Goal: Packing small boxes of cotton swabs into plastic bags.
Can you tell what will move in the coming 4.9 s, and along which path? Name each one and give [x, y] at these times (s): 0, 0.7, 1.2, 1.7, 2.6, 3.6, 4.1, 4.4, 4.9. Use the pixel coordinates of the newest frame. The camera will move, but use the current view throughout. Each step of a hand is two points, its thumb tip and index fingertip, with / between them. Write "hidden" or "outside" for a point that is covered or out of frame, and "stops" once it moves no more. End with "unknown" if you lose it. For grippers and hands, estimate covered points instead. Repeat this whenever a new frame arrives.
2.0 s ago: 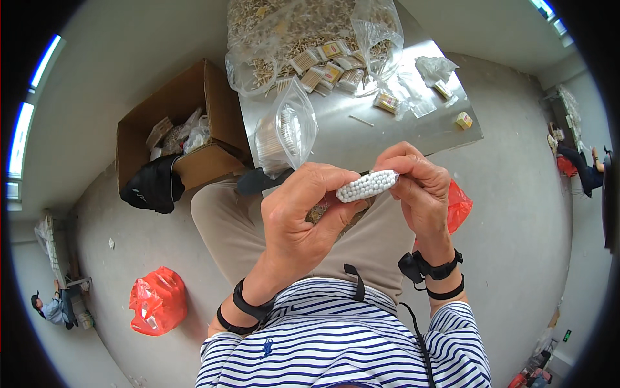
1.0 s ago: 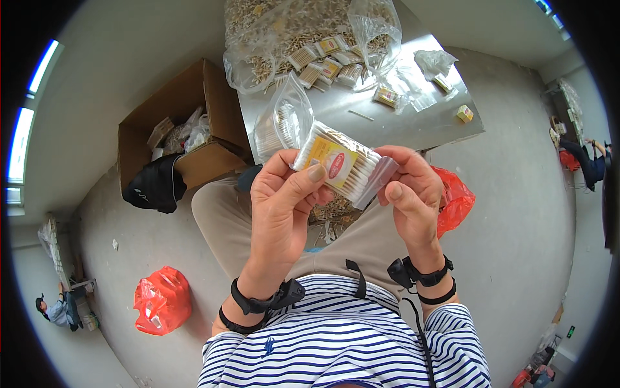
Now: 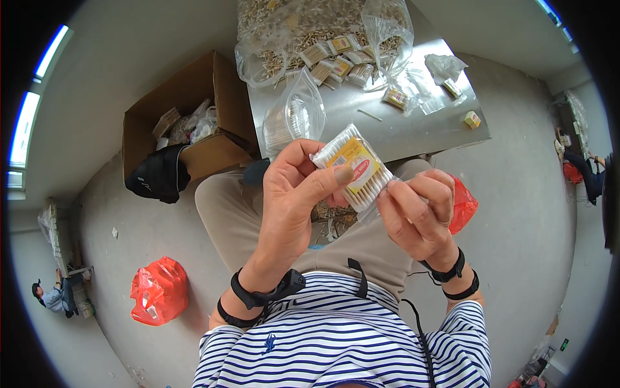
large clear zip bag: [294, 116] [294, 116] [294, 116] [276, 121] [259, 129] [299, 129] [310, 132] [308, 131] [305, 130]
small pack of cotton swabs: [353, 168] [352, 166] [346, 102] [311, 103] [283, 114] [292, 116] [305, 118] [302, 115] [295, 118]
left hand: [341, 165]/[335, 159] [327, 156]/[327, 158] [300, 123]/[280, 117] [298, 114]/[289, 114] [298, 107]/[295, 102] [296, 148]/[272, 116] [299, 149]/[275, 114] [300, 150]/[276, 114] [301, 147]/[271, 113]
right hand: [386, 208]/[384, 198] [385, 199]/[386, 190] [375, 94]/[378, 99] [325, 93]/[329, 96] [299, 105]/[302, 101] [305, 102]/[311, 105] [321, 104]/[325, 110] [324, 104]/[326, 108] [314, 106]/[312, 105]

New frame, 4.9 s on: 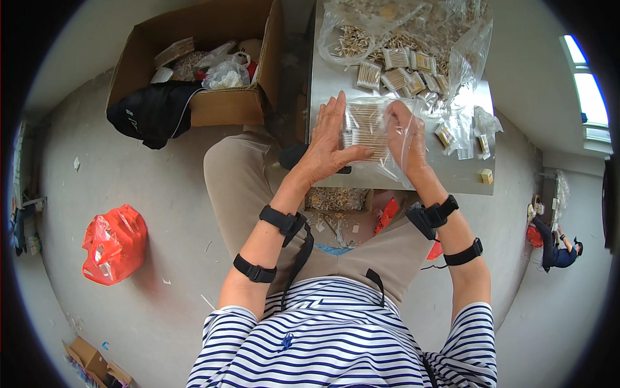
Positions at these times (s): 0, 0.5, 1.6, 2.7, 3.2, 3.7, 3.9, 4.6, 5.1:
large clear zip bag: [375, 136] [373, 134] [372, 134] [363, 133] stops
left hand: [369, 154]/[340, 97] [362, 140]/[336, 95] [360, 134]/[333, 96] [313, 150]/[311, 146] [326, 153]/[321, 152] [332, 153]/[323, 153] [332, 152]/[322, 151] [341, 148]/[329, 147] [346, 149]/[333, 146]
right hand: [391, 116]/[389, 114] [381, 115]/[381, 108] [378, 146]/[379, 111] [370, 148]/[368, 110] [387, 150]/[380, 108] unknown

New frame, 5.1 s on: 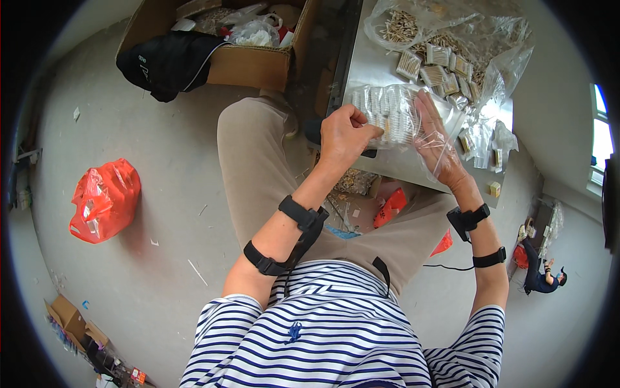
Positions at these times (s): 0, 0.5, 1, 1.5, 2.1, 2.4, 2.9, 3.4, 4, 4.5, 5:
large clear zip bag: [397, 120] [398, 120] [400, 122] [423, 126] [444, 129] [443, 129] [468, 146] [489, 167] stops
small pack of cotton swabs: [408, 66] [408, 66] [408, 66] [408, 66] [408, 66] [421, 79] [491, 163] [511, 208] [505, 228] stops
left hand: [378, 132]/[363, 127] [382, 130]/[366, 125] [382, 124]/[370, 119] [408, 136]/[404, 132] [406, 142]/[403, 134] [405, 142]/[404, 133] [430, 151]/[440, 131] [483, 204]/[488, 191] [488, 227]/[492, 213] [496, 211]/[484, 204] [496, 211]/[484, 204]

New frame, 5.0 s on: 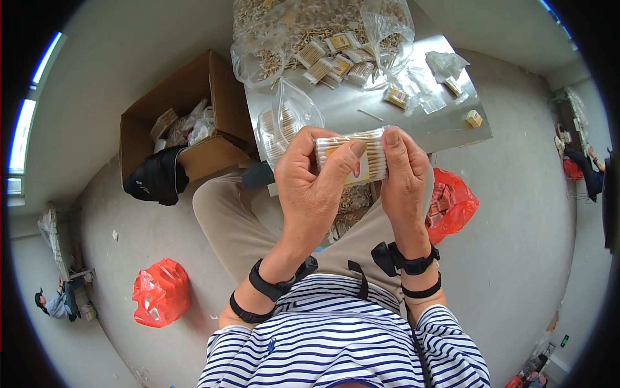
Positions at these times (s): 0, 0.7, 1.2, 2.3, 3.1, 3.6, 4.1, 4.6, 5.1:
large clear zip bag: [288, 119] [288, 119] [275, 130] [282, 137] [291, 133] [282, 129] stops
small pack of cotton swabs: [352, 157] [356, 137] [278, 125] [282, 140] [276, 140] stops
small pack of cotton swabs: [319, 70] [319, 70] [319, 70] [319, 70] [326, 68] [355, 106] [346, 145] [350, 153] [343, 131]
left hand: [356, 146]/[345, 150] [289, 130]/[262, 122] [269, 131]/[268, 126] [282, 157]/[273, 132] [284, 163]/[273, 132] [281, 149]/[273, 127] [336, 161]/[327, 144] [343, 175]/[335, 164] [295, 137]/[270, 132]
right hand: [392, 130]/[371, 149] [389, 109]/[378, 130] [284, 99]/[300, 114] [296, 124]/[313, 133] [329, 73]/[321, 68] [370, 104]/[355, 96] [358, 174]/[377, 120] [345, 166]/[366, 126] [360, 147]/[348, 103]

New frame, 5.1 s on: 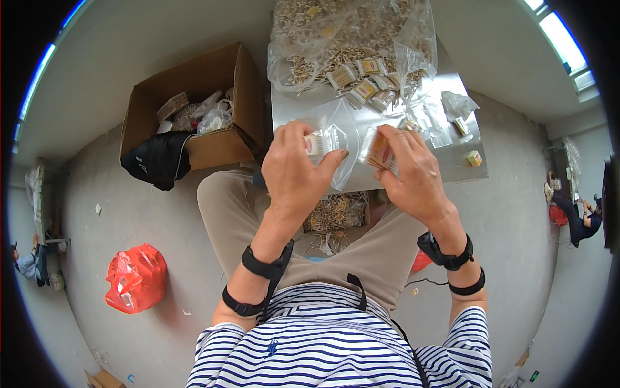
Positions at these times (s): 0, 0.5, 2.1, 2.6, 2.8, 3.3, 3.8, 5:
large clear zip bag: [325, 144] [299, 137] [315, 139] [315, 142] [313, 140] [320, 140] [320, 134] [319, 134]
small pack of cotton swabs: [380, 150] hidden [304, 124] stops
left hand: [331, 147]/[310, 136] [316, 135]/[313, 138] [303, 147]/[288, 125] [302, 147]/[291, 126] [303, 139]/[296, 115] [301, 142]/[300, 119] [300, 144]/[295, 120] [316, 153]/[300, 138]
right hand: [386, 167]/[385, 126] [337, 139]/[325, 127] [325, 135]/[319, 126] [312, 152]/[312, 121] [311, 149]/[313, 123] [369, 106]/[374, 93] [369, 101]/[366, 88] [360, 101]/[350, 91]

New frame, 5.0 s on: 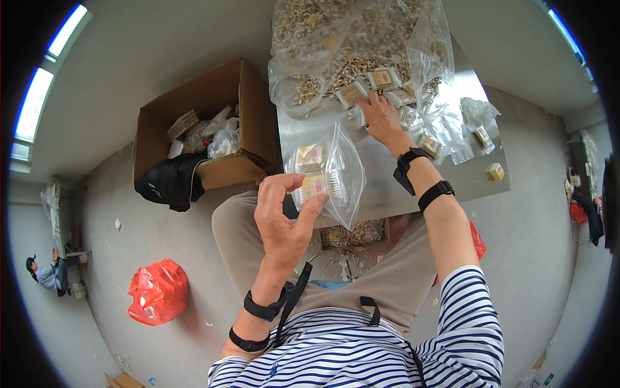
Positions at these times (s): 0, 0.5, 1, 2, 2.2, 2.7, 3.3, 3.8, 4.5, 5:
large clear zip bag: [325, 175] [325, 175] [325, 175] [316, 168] [315, 166] [319, 167] [323, 173] [326, 172] stops
small pack of cotton swabs: hidden [404, 189] [394, 245] [338, 179] [336, 178] [331, 178] [325, 177] stops
small pack of cotton swabs: [352, 94] [352, 94] [352, 94] [352, 94] [352, 94] [352, 94] [352, 94] [348, 97] [381, 180] [398, 150]
left hand: [321, 197]/[303, 181] [384, 238]/[365, 203] [379, 247]/[366, 220] [331, 192]/[321, 179] [324, 190]/[316, 176] [325, 195]/[316, 180] [305, 201]/[293, 189] [313, 208]/[302, 195] [322, 195]/[313, 182] [328, 193]/[318, 180]
right hand: [372, 116]/[361, 105] [413, 179]/[409, 177] [404, 244]/[426, 204] [359, 184]/[352, 171] [343, 185]/[337, 174] [334, 186]/[326, 175] [361, 121]/[364, 110] [358, 100]/[352, 93] [381, 180]/[387, 165] [398, 166]/[404, 155]

